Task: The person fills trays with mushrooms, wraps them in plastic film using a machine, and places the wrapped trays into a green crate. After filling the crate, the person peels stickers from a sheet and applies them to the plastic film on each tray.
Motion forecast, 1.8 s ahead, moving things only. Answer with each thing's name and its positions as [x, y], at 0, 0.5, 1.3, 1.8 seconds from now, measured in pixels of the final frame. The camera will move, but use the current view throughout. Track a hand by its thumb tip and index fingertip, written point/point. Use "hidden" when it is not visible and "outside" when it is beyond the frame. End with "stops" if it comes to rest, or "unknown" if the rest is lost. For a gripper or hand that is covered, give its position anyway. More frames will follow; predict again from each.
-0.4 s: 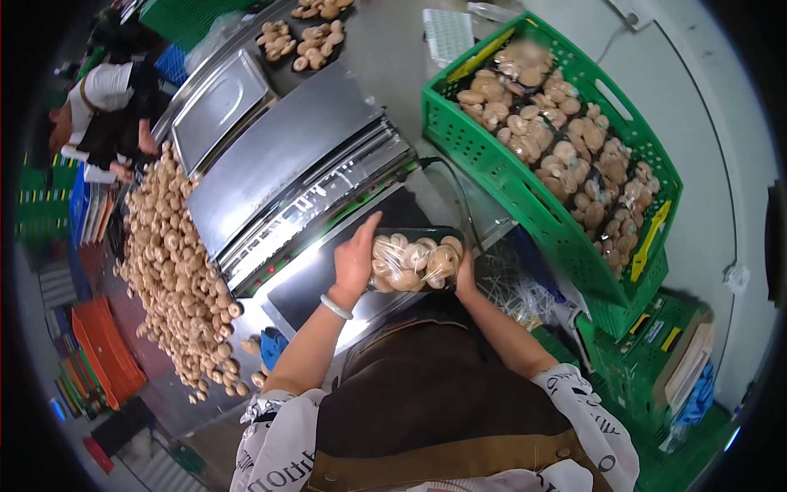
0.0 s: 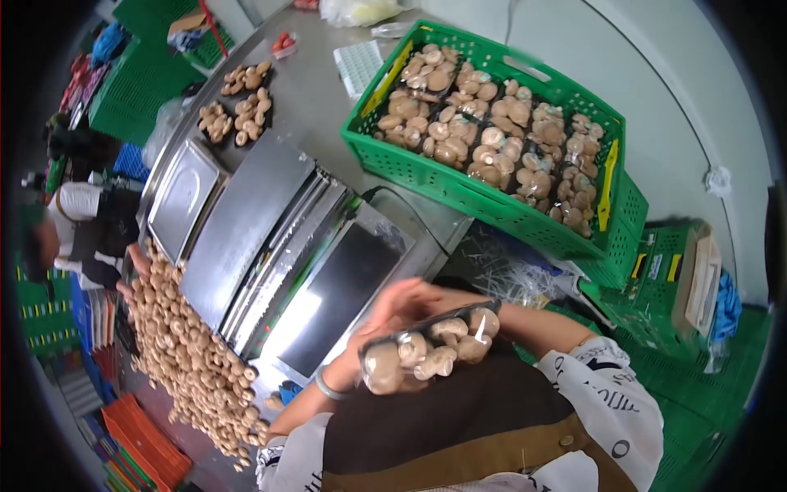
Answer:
plastic-wrapped tray of mushrooms: [429, 348] [438, 226] [406, 194] [477, 81]
left hand: [408, 326]/[421, 288] [385, 242]/[411, 220] [367, 206]/[351, 172] [326, 193]/[336, 193]
right hand: [419, 326]/[407, 323] [455, 216]/[447, 187] [441, 162]/[442, 147] [495, 69]/[504, 77]

